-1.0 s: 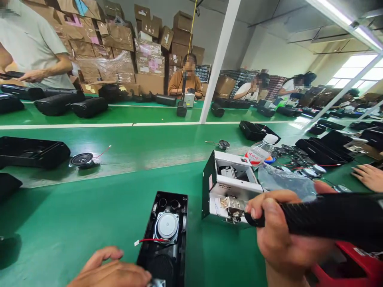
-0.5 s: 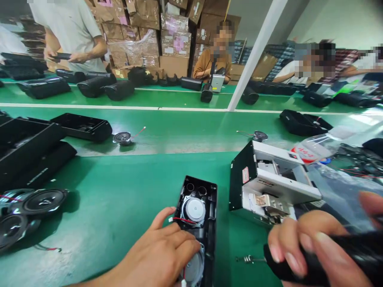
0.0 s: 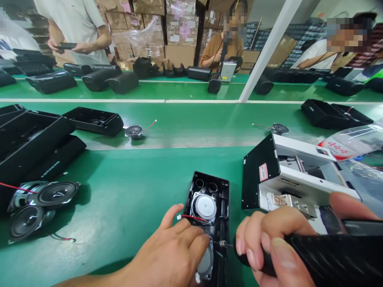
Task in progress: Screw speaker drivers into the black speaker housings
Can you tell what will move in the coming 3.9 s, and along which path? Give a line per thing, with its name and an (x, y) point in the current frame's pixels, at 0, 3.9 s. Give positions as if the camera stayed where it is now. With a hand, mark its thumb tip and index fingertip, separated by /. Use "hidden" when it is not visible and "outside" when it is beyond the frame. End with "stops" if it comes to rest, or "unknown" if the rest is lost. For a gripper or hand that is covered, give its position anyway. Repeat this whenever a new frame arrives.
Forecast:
black speaker housing: (206, 229) (224, 218)
silver speaker driver: (203, 259) (226, 249)
left hand: (200, 269)/(206, 250) (227, 212)/(224, 217)

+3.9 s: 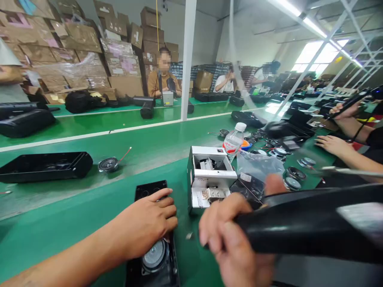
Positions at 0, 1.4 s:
black electric screwdriver: (305, 223) (197, 186)
black speaker housing: (153, 238) (161, 267)
left hand: (172, 228)/(170, 234) (150, 283)/(154, 247)
right hand: (231, 216)/(270, 179) (168, 198)/(187, 167)

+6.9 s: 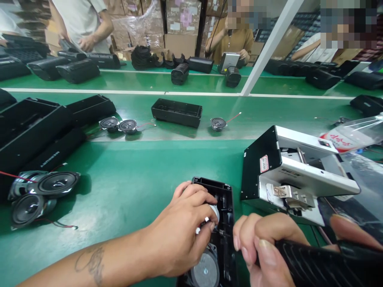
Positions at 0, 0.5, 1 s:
black speaker housing: (211, 235) (211, 238) (202, 224)
silver speaker driver: (212, 215) (213, 215) (203, 211)
left hand: (211, 223)/(217, 230) (211, 223)/(219, 230) (198, 207)/(201, 197)
right hand: (260, 235)/(261, 258) (249, 239)/(297, 233) (289, 234)/(349, 210)

